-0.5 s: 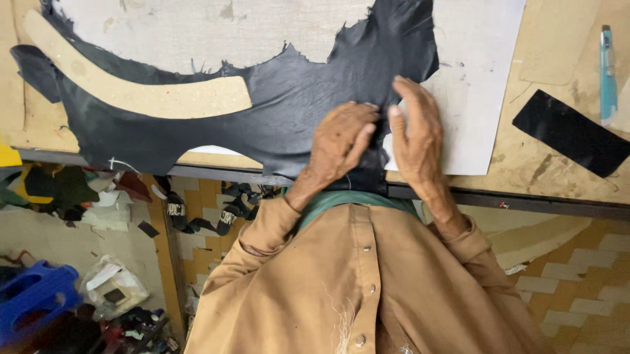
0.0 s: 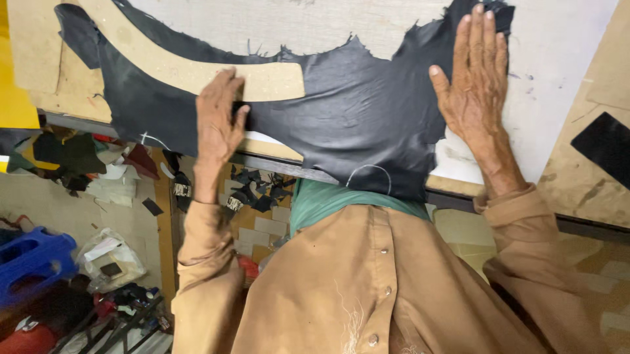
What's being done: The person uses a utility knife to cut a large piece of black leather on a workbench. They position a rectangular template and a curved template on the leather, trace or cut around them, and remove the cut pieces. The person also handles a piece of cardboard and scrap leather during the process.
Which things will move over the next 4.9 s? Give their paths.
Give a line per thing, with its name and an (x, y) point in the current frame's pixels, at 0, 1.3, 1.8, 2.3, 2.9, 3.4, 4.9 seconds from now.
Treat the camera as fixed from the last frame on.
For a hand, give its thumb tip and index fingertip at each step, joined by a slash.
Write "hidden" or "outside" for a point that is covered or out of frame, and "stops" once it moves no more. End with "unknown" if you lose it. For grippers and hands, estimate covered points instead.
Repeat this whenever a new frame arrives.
large black leather hide: (320, 108) (287, 99) (305, 113) stops
curved beige cardboard template: (182, 73) outside outside (198, 179) (283, 103) (302, 112) (300, 100)
left hand: (247, 102)/(241, 77) (20, 115)/(12, 99) (31, 130)/(17, 115) (213, 174)/(209, 161) (192, 69)/(187, 52) (297, 115)/(302, 77) (204, 83)/(192, 59)
right hand: (433, 66)/(469, 18) (358, 118)/(410, 99) (108, 91)/(110, 56) (373, 136)/(388, 125) (446, 61)/(467, 42) (507, 60)/(478, 61) (466, 92)/(465, 73)

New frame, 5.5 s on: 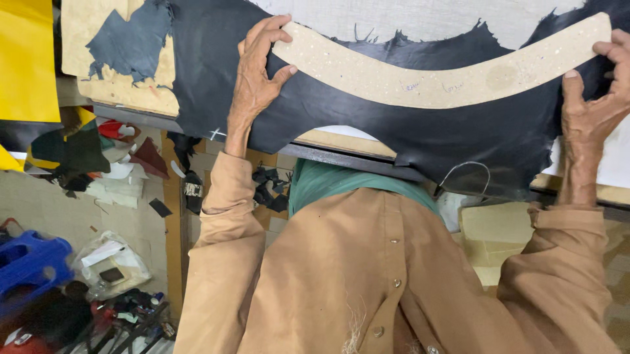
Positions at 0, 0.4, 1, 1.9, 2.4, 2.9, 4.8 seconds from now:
large black leather hide: (379, 116) (379, 116) (355, 81) (378, 56) (356, 73) (356, 73) (424, 25)
curved beige cardboard template: (443, 89) (446, 91) (509, 113) (325, 69) (289, 90) (302, 99) (356, 53)
left hand: (298, 70)/(289, 42) (299, 68)/(292, 46) (200, 96)/(181, 84) (199, 135)/(180, 128) (203, 140)/(178, 124) (207, 145)/(180, 125) outside
right hand: (573, 84)/(592, 57) (583, 78)/outside (540, 89)/(606, 48) (316, 68)/(303, 56) (364, 105)/(364, 93) (403, 154)/(412, 132) outside

